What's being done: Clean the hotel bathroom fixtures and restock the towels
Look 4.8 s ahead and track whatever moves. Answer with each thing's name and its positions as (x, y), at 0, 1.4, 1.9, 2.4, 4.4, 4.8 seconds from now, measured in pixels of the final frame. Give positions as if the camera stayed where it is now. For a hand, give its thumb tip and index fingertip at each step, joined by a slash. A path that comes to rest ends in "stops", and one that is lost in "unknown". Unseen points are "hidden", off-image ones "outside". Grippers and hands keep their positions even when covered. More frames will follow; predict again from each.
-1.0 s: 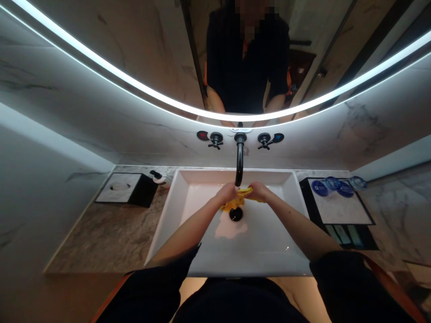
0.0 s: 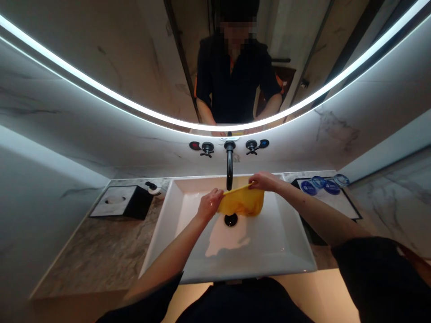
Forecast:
yellow cleaning cloth: (242, 201) (232, 199) (215, 203) (237, 203) (225, 207) (232, 215)
left hand: (222, 194)/(223, 196) (234, 188)/(232, 186) (201, 210)/(202, 208) (240, 197)/(240, 197) (228, 204)/(235, 200) (236, 216)/(241, 215)
right hand: (250, 187)/(249, 186) (227, 204)/(234, 189) (225, 196)/(223, 191) (238, 196)/(238, 187) (246, 173)/(242, 178) (235, 206)/(230, 206)

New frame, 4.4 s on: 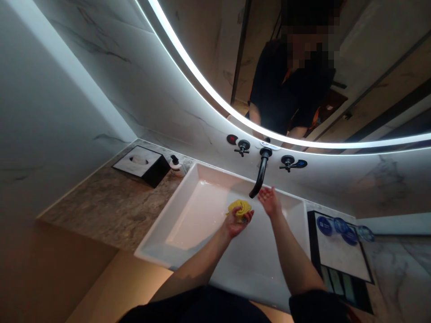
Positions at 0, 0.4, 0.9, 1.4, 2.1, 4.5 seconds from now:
yellow cleaning cloth: (239, 210) (246, 223) (242, 228) (255, 233) (249, 240) (267, 252)
left hand: (244, 208)/(250, 207) (251, 226)/(255, 226) (254, 233)/(249, 233) (259, 242)/(268, 233) (261, 258)/(255, 250) (282, 291)/(276, 291)
right hand: (272, 184)/(264, 188) (252, 215)/(245, 211) (236, 223)/(238, 218) unknown

